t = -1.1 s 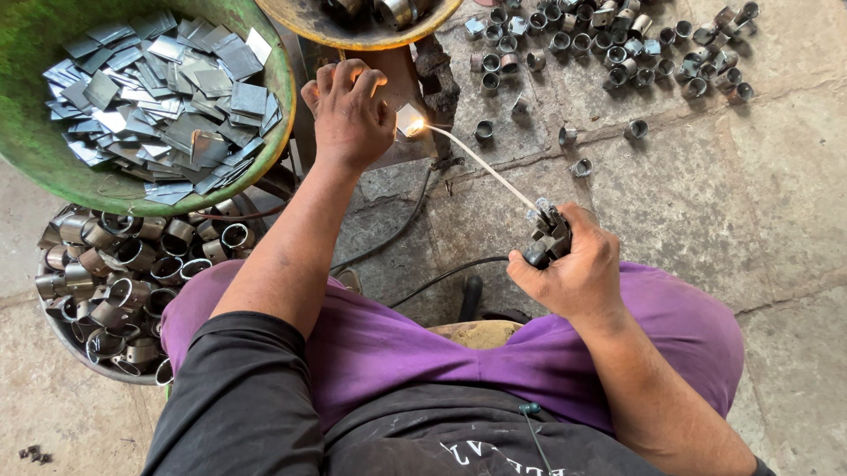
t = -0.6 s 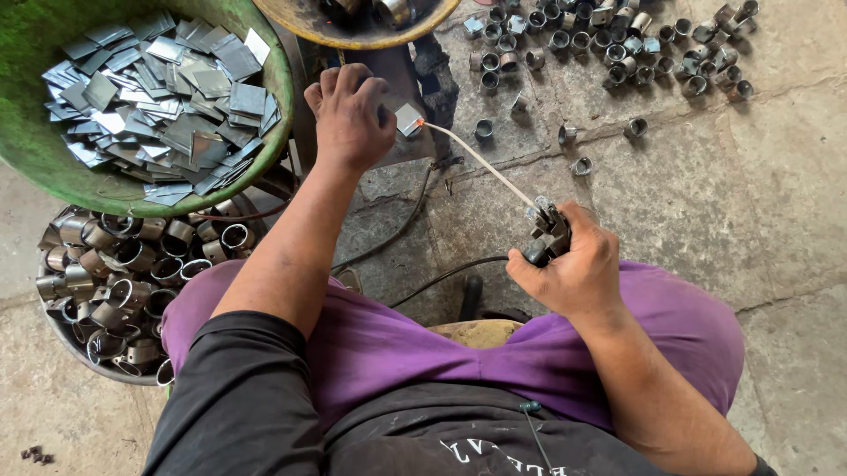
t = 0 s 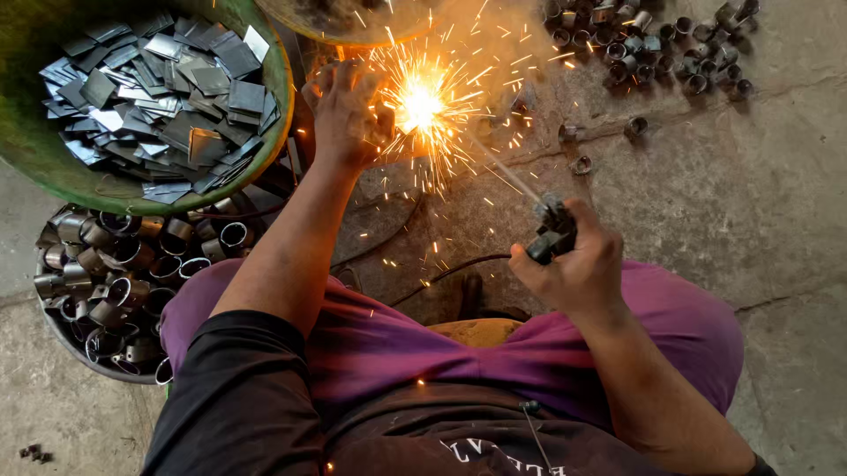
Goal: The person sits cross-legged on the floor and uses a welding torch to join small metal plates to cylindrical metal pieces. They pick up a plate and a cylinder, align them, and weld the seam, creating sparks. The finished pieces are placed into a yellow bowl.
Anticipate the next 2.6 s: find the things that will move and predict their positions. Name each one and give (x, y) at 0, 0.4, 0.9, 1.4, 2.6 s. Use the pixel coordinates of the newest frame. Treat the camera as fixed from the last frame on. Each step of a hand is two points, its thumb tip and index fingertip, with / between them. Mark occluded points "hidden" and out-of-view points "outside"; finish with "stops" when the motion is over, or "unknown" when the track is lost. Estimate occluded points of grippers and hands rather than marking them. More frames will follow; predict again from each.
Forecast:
welding electrode holder with rod: (552, 230) (542, 234) (524, 239) (515, 237) (549, 224)
left hand: (383, 128)/(383, 73) (351, 82)/(348, 51) (355, 84)/(347, 53) (353, 77)/(337, 42) (354, 83)/(347, 49)
right hand: (519, 246)/(548, 230) (506, 247)/(540, 235) (495, 254)/(518, 232) (489, 255)/(514, 238) (515, 240)/(544, 224)

